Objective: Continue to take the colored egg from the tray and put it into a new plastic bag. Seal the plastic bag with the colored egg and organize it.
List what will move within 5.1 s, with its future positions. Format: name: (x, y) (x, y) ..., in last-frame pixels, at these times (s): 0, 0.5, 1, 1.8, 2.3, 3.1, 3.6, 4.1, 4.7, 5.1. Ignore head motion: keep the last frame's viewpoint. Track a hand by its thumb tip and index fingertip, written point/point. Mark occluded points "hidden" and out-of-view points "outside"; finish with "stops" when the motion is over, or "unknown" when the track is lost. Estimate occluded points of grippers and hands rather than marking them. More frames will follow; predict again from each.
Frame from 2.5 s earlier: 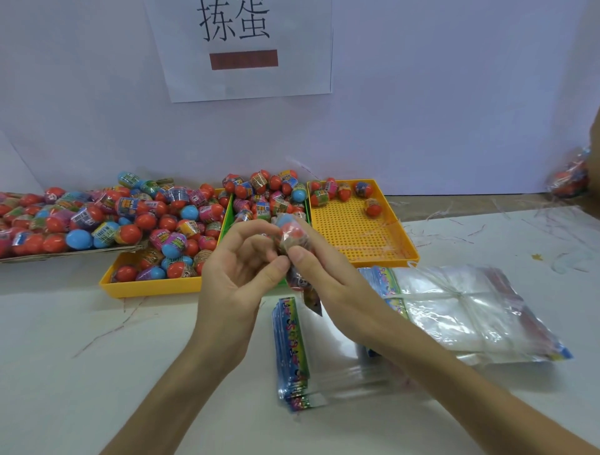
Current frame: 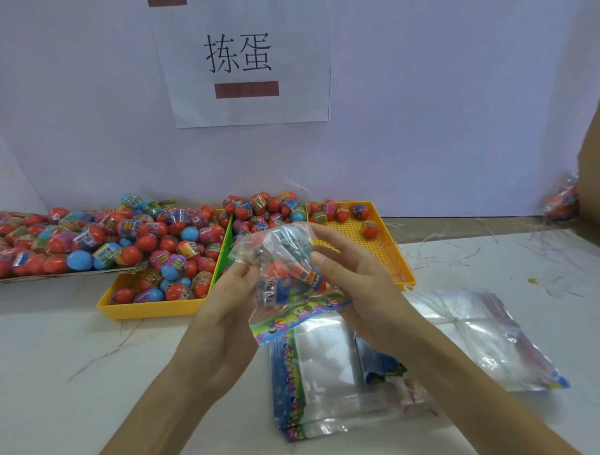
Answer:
clear bag prefilled with red and blue eggs: (286, 277) (291, 297) (296, 317) (381, 271) (539, 202) (532, 210) stops
clear plastic bag with colorful header: (328, 371) (328, 371) (328, 371) (328, 371) (328, 371) (324, 363) (294, 307) (281, 291) (291, 278) (287, 281)
right hand: (309, 256)/(294, 231) (305, 279)/(297, 231) (303, 302)/(278, 273) (398, 237)/(384, 231) (425, 218)/(416, 215) (364, 285)/(364, 286) (363, 274)/(365, 283) (304, 308)/(303, 277) (346, 241)/(347, 240) (346, 248)/(346, 247)

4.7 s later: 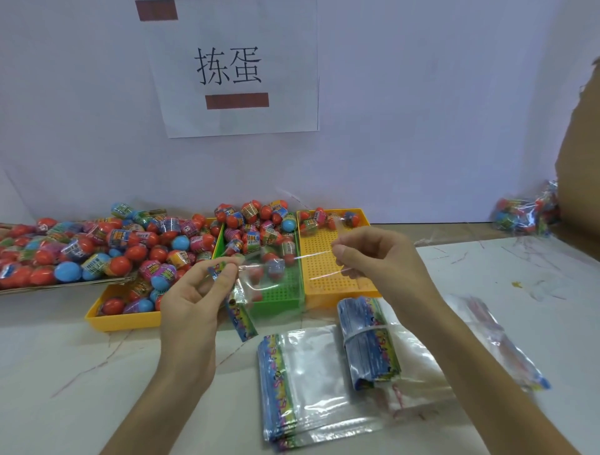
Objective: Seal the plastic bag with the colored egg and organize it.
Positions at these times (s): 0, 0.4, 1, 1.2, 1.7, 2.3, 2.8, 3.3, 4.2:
clear plastic bag with colorful header: (279, 286) (276, 289) (290, 329) (288, 337) (287, 330) (253, 328) (248, 320) (252, 312) (252, 309)
red egg with dark blue wrapper: (275, 267) (275, 267) (275, 267) (275, 267) (275, 267) (269, 262) (268, 234) (309, 275) (276, 285)
red egg with bright blue wrapper: (252, 271) (252, 271) (252, 271) (252, 271) (252, 271) (252, 271) (276, 293) (310, 326) (325, 344)
left hand: (231, 271)/(242, 261) (224, 265)/(216, 258) (311, 329)/(316, 314) (310, 330)/(309, 327) (309, 339)/(315, 321) (303, 341)/(314, 324) (297, 329)/(311, 311) (295, 318)/(313, 305) (291, 306)/(310, 285)
right hand: (334, 249)/(335, 248) (334, 255)/(335, 254) (305, 292)/(304, 294) (309, 288)/(307, 291) (307, 275)/(305, 283) (256, 277)/(249, 259) (276, 237)/(270, 223) (322, 283)/(300, 258) (329, 276)/(325, 285)

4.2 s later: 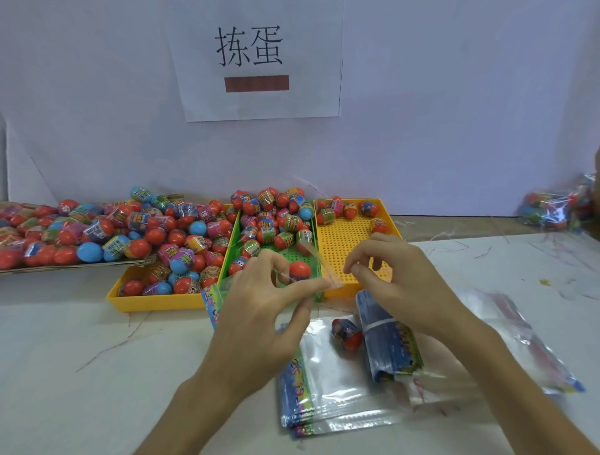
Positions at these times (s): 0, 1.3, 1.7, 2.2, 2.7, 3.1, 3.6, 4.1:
clear plastic bag with colorful header: (272, 296) (281, 297) (280, 297) (287, 304) (294, 315) (293, 338) (287, 343) (298, 346)
red egg with dark blue wrapper: (296, 272) (311, 284) (295, 285) (296, 285) (304, 303) (308, 320) (292, 347) (298, 361)
red egg with bright blue wrapper: (346, 334) (328, 259) (323, 272) (319, 270) (319, 274) (320, 287) (300, 320) (309, 331)
left hand: (311, 294)/(331, 274) (327, 304)/(343, 293) (320, 297)/(333, 287) (324, 302)/(331, 286) (287, 275)/(301, 276) (293, 280)/(302, 283) (291, 279)/(296, 281) (300, 284)/(307, 286)
right hand: (350, 266)/(346, 274) (334, 267)/(334, 244) (323, 275)/(327, 262) (320, 274)/(328, 260) (328, 275)/(328, 259) (324, 291)/(323, 275) (313, 287)/(311, 307) (317, 336)/(296, 316)

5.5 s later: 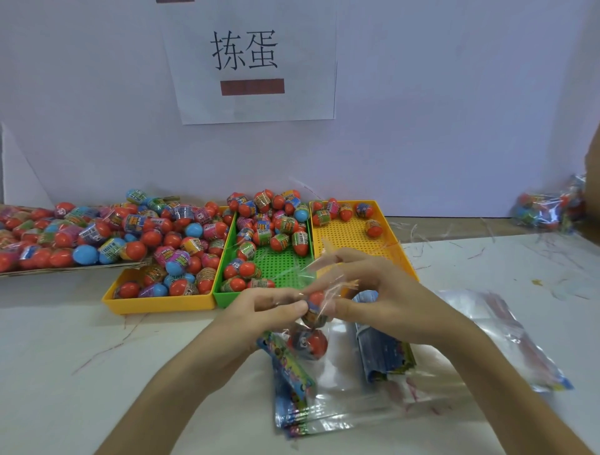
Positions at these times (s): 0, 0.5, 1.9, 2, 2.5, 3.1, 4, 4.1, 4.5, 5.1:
clear plastic bag with colorful header: (305, 333) (311, 319) (310, 305) (312, 302) (311, 299) (273, 279) (298, 289) (299, 292) (292, 290) (291, 291)
red egg with dark blue wrapper: (308, 342) (318, 328) (316, 326) (318, 324) (320, 324) (291, 294) (306, 315) (307, 317) (301, 315) (302, 315)
red egg with bright blue wrapper: (316, 308) (320, 293) (314, 301) (316, 294) (313, 294) (279, 269) (302, 288) (303, 290) (298, 293) (299, 293)
red egg with green wrapper: hidden hidden hidden hidden hidden hidden (298, 234) (298, 244) (290, 260) (285, 266)
left hand: (309, 303)/(326, 301) (321, 327)/(323, 288) (330, 332)/(334, 288) (324, 331)/(329, 289) (326, 306)/(318, 277) (279, 275)/(279, 264) (311, 301)/(306, 255) (312, 302)/(307, 259) (304, 298)/(298, 259) (304, 297)/(300, 258)
right hand: (319, 301)/(306, 296) (323, 291)/(329, 277) (313, 292)/(319, 223) (315, 287)/(324, 218) (334, 260)/(345, 226) (285, 232)/(279, 216) (295, 240)/(304, 226) (292, 244)/(297, 240) (285, 267)/(283, 251) (288, 268)/(277, 254)

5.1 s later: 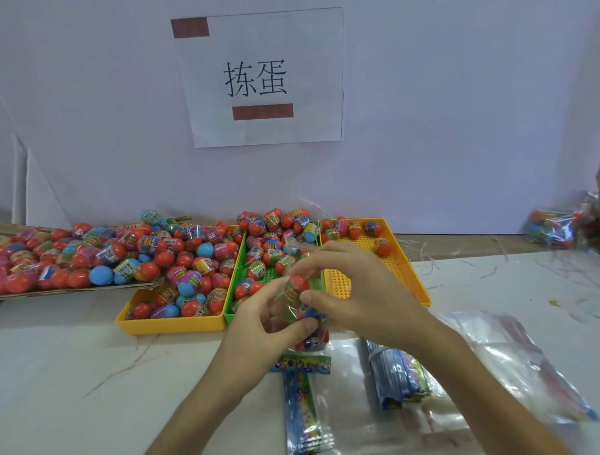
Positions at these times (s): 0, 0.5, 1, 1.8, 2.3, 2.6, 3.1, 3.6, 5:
clear plastic bag with colorful header: (302, 314) (302, 317) (302, 308) (297, 307) (280, 295) (289, 295) (282, 292) (289, 297) (279, 290)
red egg with dark blue wrapper: (313, 339) (319, 342) (312, 330) (313, 337) (298, 315) (307, 320) (302, 307) (308, 316) (296, 309)
red egg with bright blue wrapper: (310, 316) (313, 313) (317, 310) (315, 309) (288, 287) (297, 290) (288, 282) (294, 289) (283, 280)
red egg with green wrapper: (296, 289) (289, 311) (292, 306) (286, 330) (271, 320) (277, 319) (272, 312) (277, 316) (271, 315)
red egg with green and gold wrapper: (311, 261) (311, 261) (311, 261) (311, 261) (311, 261) (316, 254) (326, 240) (340, 258) (319, 288)
left hand: (316, 321)/(311, 280) (321, 318)/(318, 285) (283, 286)/(304, 267) (303, 306)/(313, 295) (284, 293)/(292, 282) (299, 312)/(296, 284) (295, 306)/(293, 284) (298, 314)/(297, 287) (286, 289)/(289, 272)
right hand: (299, 291)/(288, 277) (296, 298)/(285, 293) (299, 289)/(282, 286) (312, 271)/(300, 249) (346, 270)/(331, 257) (307, 271)/(302, 263) (335, 245)/(323, 225) (344, 270)/(339, 241) (319, 300)/(320, 276)

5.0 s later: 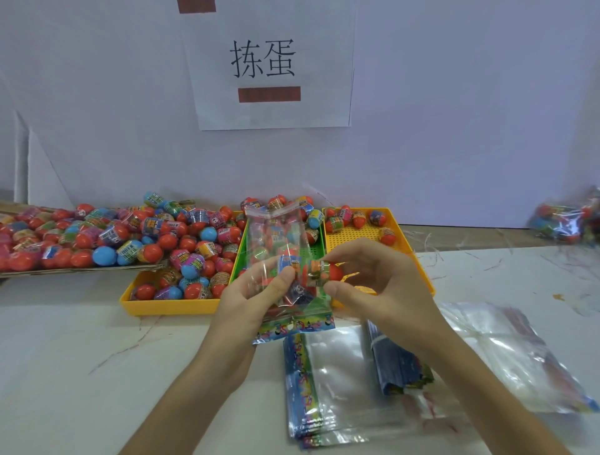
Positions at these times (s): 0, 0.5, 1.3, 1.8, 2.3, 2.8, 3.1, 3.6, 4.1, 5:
clear plastic bag with colorful header: (284, 274) (268, 270) (306, 289) (304, 286) (314, 289) (316, 289) (312, 286) (298, 282) (302, 283) (298, 281)
red egg with dark blue wrapper: (300, 294) (287, 284) (317, 314) (317, 310) (321, 317) (326, 320) (322, 317) (320, 309) (325, 309) (319, 309)
red egg with bright blue wrapper: (288, 265) (272, 260) (310, 284) (310, 278) (324, 288) (328, 290) (324, 284) (316, 280) (310, 286) (308, 281)
red egg with green wrapper: (275, 298) (265, 294) (291, 305) (291, 301) (298, 298) (302, 302) (299, 304) (293, 307) (294, 311) (290, 308)
red egg with green and gold wrapper: (325, 272) (345, 269) (370, 278) (370, 278) (370, 278) hidden hidden hidden hidden hidden
red egg with brown wrapper: hidden hidden (388, 237) (370, 205) (342, 220) (318, 261) (302, 277) (289, 272) (287, 281) (281, 277)
left hand: (291, 273)/(294, 257) (273, 267)/(268, 253) (308, 300)/(305, 272) (306, 293)/(306, 264) (319, 298)/(321, 270) (323, 301)/(327, 273) (315, 292)/(316, 266) (308, 269)/(310, 257) (281, 268)/(293, 260) (269, 256)/(279, 244)
right hand: (324, 285)/(326, 261) (349, 279)/(351, 262) (390, 246)/(376, 230) (383, 205)/(376, 195) (359, 220)/(355, 203) (327, 246)/(320, 245) (341, 231)/(318, 225) (326, 246)/(326, 254) (320, 248)/(319, 252) (323, 242)/(320, 250)

